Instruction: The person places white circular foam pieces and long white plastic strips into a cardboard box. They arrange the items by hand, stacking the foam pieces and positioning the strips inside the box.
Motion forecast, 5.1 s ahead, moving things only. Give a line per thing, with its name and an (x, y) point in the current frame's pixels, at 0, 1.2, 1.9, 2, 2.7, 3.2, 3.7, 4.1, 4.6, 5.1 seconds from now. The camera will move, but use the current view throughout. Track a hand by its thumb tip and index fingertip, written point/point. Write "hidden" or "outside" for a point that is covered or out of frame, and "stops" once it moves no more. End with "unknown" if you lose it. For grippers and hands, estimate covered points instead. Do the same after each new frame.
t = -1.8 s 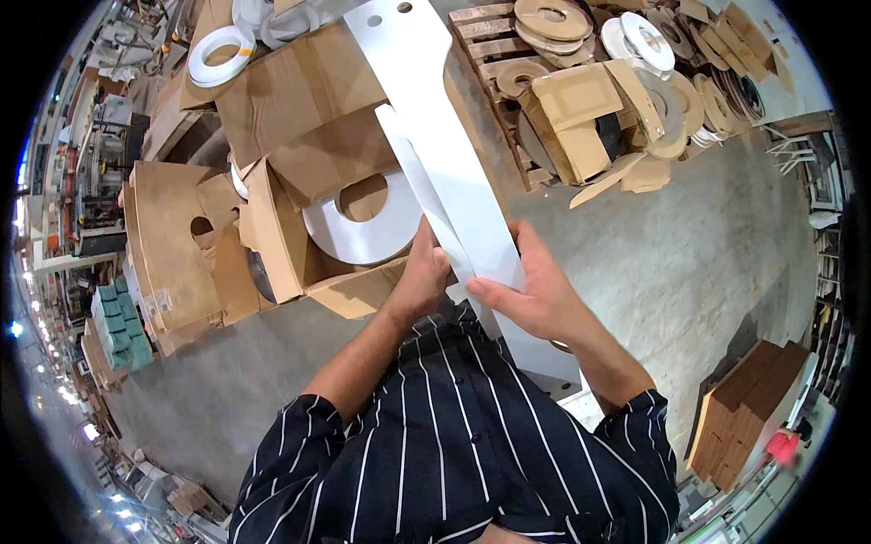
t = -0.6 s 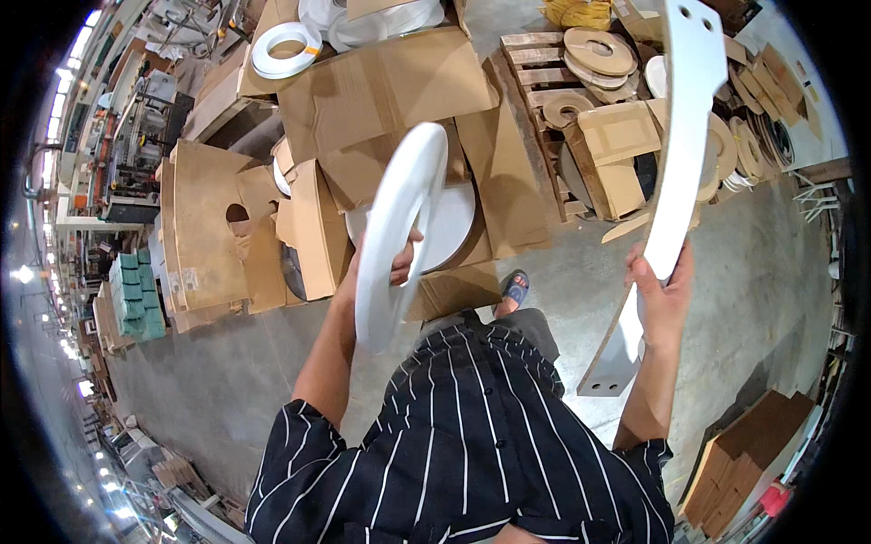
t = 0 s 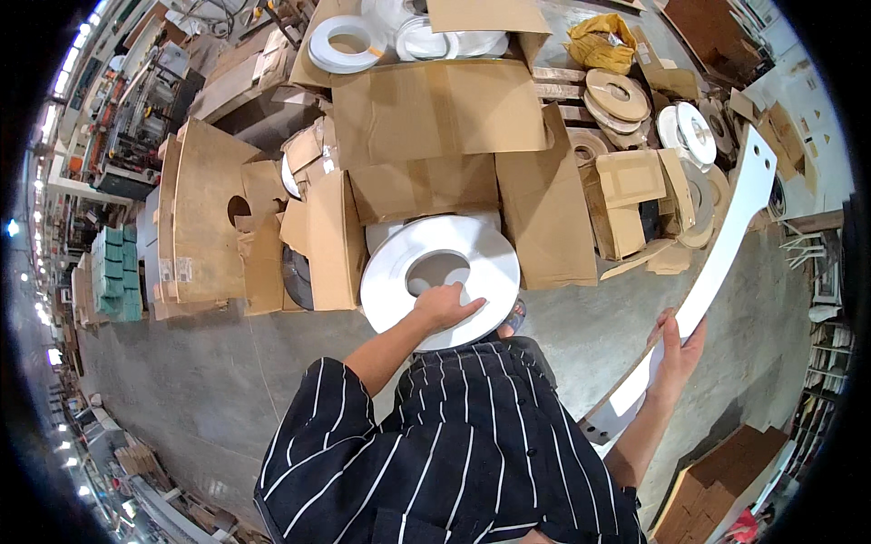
long white board with holes: (697, 302) (656, 276) (561, 323) (547, 339) (538, 359) (427, 256) (384, 92) (380, 28) stops
cardboard box with white labels: (429, 238) (411, 234) (417, 240) stops
left hand: (482, 303)/(455, 296) (361, 195)/(365, 188) (390, 201)/(388, 195) (437, 262)/(429, 249) (395, 223)/(392, 223) (423, 257)/(433, 257) (349, 193)/(356, 180) (399, 249)/(402, 245) (390, 210)/(398, 213) (377, 214)/(382, 215)
right hand: (673, 316)/(685, 298) (642, 295)/(654, 285) (584, 341)/(588, 340) (570, 351)/(574, 356) (551, 367)/(560, 380) (444, 277)/(453, 264) (426, 162)/(448, 127) (388, 54)/(409, 29) (478, 238)/(493, 210) (478, 306)/(482, 298)

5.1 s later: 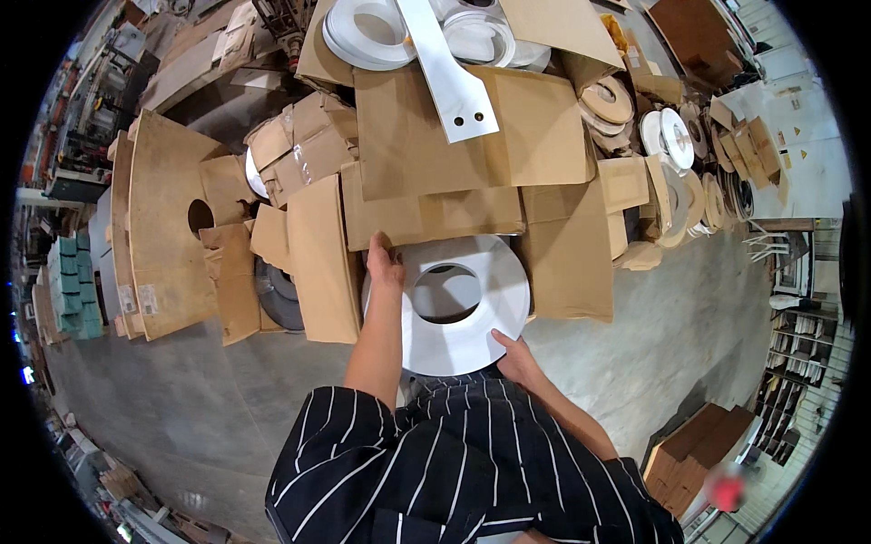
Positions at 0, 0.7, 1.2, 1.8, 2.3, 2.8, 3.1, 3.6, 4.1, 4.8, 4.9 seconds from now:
large white ring-shaped roll: (446, 299) (440, 246) (441, 262) stops
cardboard box with white labels: (438, 265) (441, 266) (449, 268) (520, 303) (516, 319) (475, 260) (474, 261) (465, 251) (483, 266) (532, 306) (525, 299)
closed cardboard box with torn corner: hidden hidden hidden hidden (487, 302) (470, 286) (458, 279) (448, 275) (447, 276) (440, 272) (440, 272)
left hand: (377, 229)/(380, 229) (350, 187)/(355, 183) (405, 260)/(408, 260) (477, 312)/(466, 307) (475, 285)/(453, 286) (419, 276)/(418, 245) (474, 293)/(445, 262) (467, 305)/(435, 274) (435, 291)/(422, 276) (472, 296)/(472, 273) (462, 284)/(468, 262)
right hand: (495, 331)/(494, 320) (495, 256)/(497, 251) (566, 301)/(581, 281) (550, 338)/(563, 332) (484, 379)/(483, 374) (491, 292)/(493, 283) (486, 286)/(486, 277) (489, 277)/(488, 270) (490, 290)/(489, 283) (432, 388)/(429, 382) (436, 394)/(434, 388)

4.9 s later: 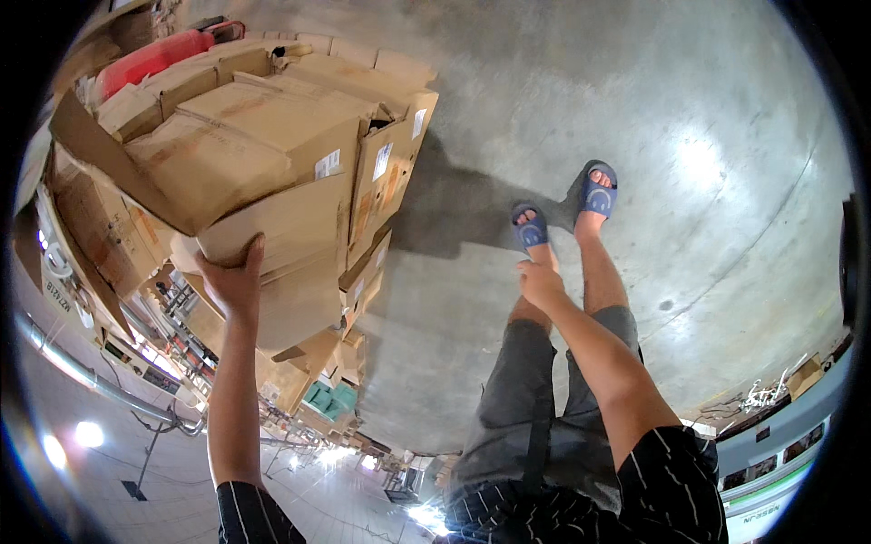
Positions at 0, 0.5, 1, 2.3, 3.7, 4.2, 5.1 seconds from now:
cardboard box with white labels: (245, 184) (251, 207) (245, 279) (236, 256) (181, 288) (180, 279) (186, 274)
left hand: (250, 237)/(206, 241) (209, 257)/(220, 233) (256, 420)/(196, 414) (172, 352)/(154, 335) (193, 357)/(188, 352) (151, 312)/(137, 304) (95, 281)/(101, 276)
right hand: (523, 276)/(520, 267) (356, 291)/(372, 235) (301, 437)/(274, 424) (453, 345)/(449, 330) (314, 188)/(330, 165) (52, 296)/(55, 280) (88, 286)/(82, 258)

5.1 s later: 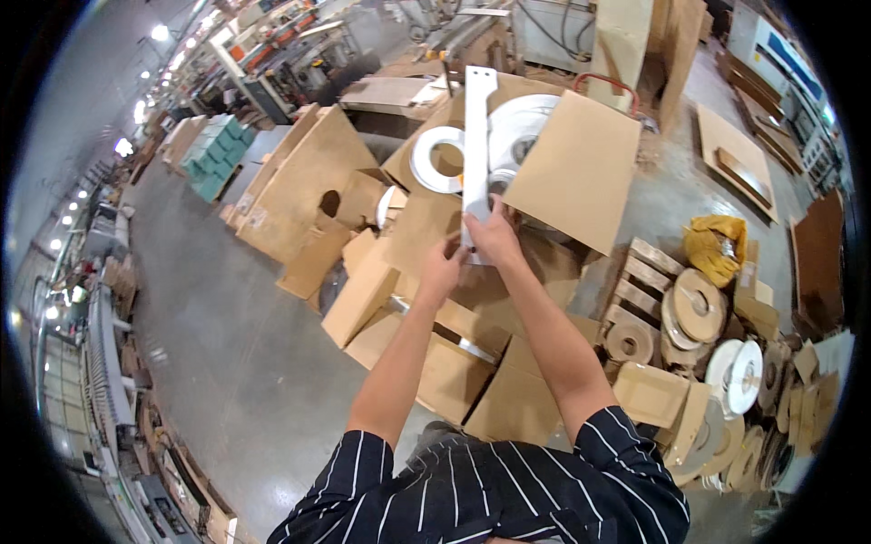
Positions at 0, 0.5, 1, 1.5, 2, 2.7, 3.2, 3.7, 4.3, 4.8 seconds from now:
long white board with holes: (476, 170) (482, 202) (604, 447) (570, 490) (556, 455) (597, 487) (581, 515) (565, 521) (540, 527) (530, 535)
small white rolls with yellow tape: (442, 159) (442, 159) (454, 164) (452, 170) (414, 119) (555, 442) (550, 464) (531, 473) (519, 473) (515, 476)
left hand: (467, 249)/(465, 236) (435, 185)/(433, 159) (450, 196)/(454, 180) (441, 200)/(443, 179) (421, 113)/(430, 119) (533, 477)/(556, 454) (530, 496)/(558, 469) (516, 509)/(553, 466) (470, 528)/(552, 446) (492, 522)/(537, 465)
right hand: (466, 213)/(493, 193) (475, 261)/(503, 234) (519, 468)/(556, 461) (509, 498)/(540, 491) (504, 479)/(535, 469) (506, 483)/(556, 482) (510, 507)/(544, 501) (492, 508)/(529, 500) (476, 516)/(512, 505) (468, 517)/(508, 508)

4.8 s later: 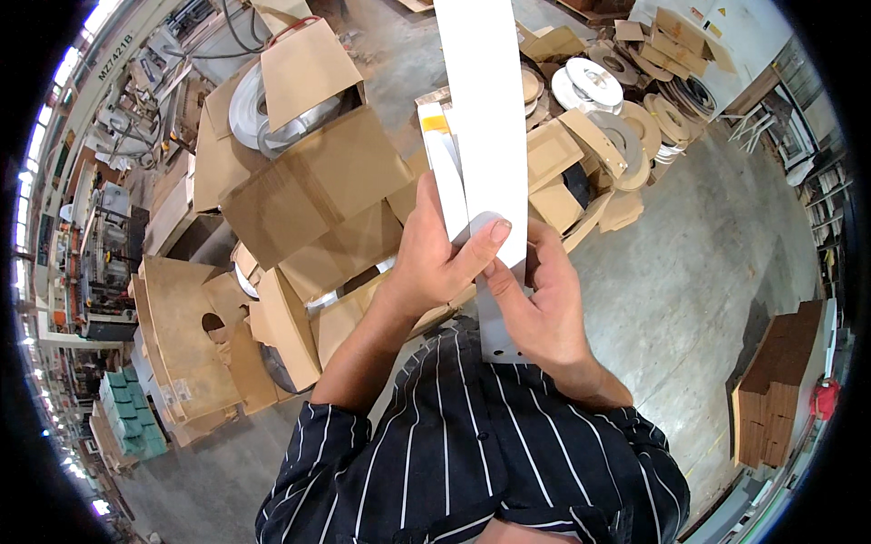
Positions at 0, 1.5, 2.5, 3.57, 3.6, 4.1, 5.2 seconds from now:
long white board with holes: (490, 136) (491, 148) (508, 157) (522, 161) (525, 161) (551, 177) (525, 193)
small white rolls with yellow tape: (442, 170) (452, 175) (452, 191) (376, 221) (366, 230) (349, 284) (377, 306)
left hand: (501, 226)/(460, 168) (505, 227)/(460, 165) (500, 246)/(468, 181) (401, 247)/(382, 226) (394, 252)/(373, 232) (374, 298)/(360, 283) (396, 321)/(383, 307)
right hand: (491, 260)/(505, 224) (495, 261)/(503, 216) (513, 261)/(520, 214) (535, 233)/(537, 201) (542, 233)/(544, 203) (557, 270)/(563, 248) (544, 261)/(543, 244)

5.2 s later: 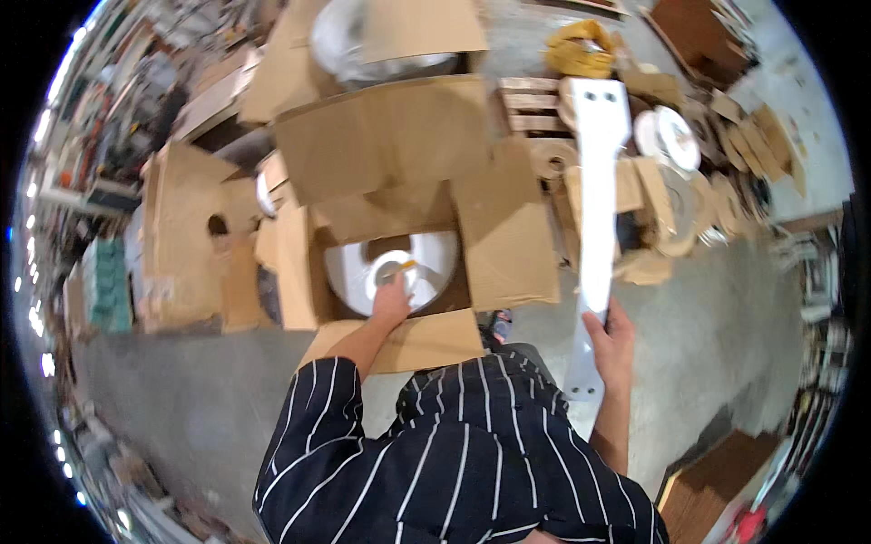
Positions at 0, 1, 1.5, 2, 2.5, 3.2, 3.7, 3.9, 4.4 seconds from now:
long white board with holes: (597, 238) (595, 223) (657, 180) (710, 173) (716, 160) (748, 138) (754, 142) (712, 110) (547, 148)
small white rolls with yellow tape: (395, 276) (401, 274) (556, 240) hidden hidden hidden hidden hidden hidden
cardboard box with white labels: (392, 265) (392, 265) (392, 265) (392, 265) (392, 265) (399, 261) (389, 264) (392, 263) (407, 255)
left hand: (409, 297)/(400, 279) (422, 299)/(409, 280) (633, 265)/(620, 194) (709, 239)/(686, 172) (718, 224)/(693, 159) (519, 275)/(505, 237) (486, 285)/(482, 271) (484, 278)/(484, 264) (350, 86)/(334, 72)
right hand: (588, 313)/(592, 294) (593, 313)/(593, 289) (668, 261)/(659, 202) (730, 238)/(713, 183) (740, 221)/(719, 171) (747, 211)/(740, 169) (733, 182)/(729, 154) (708, 186)/(692, 161) (573, 207)/(563, 213)

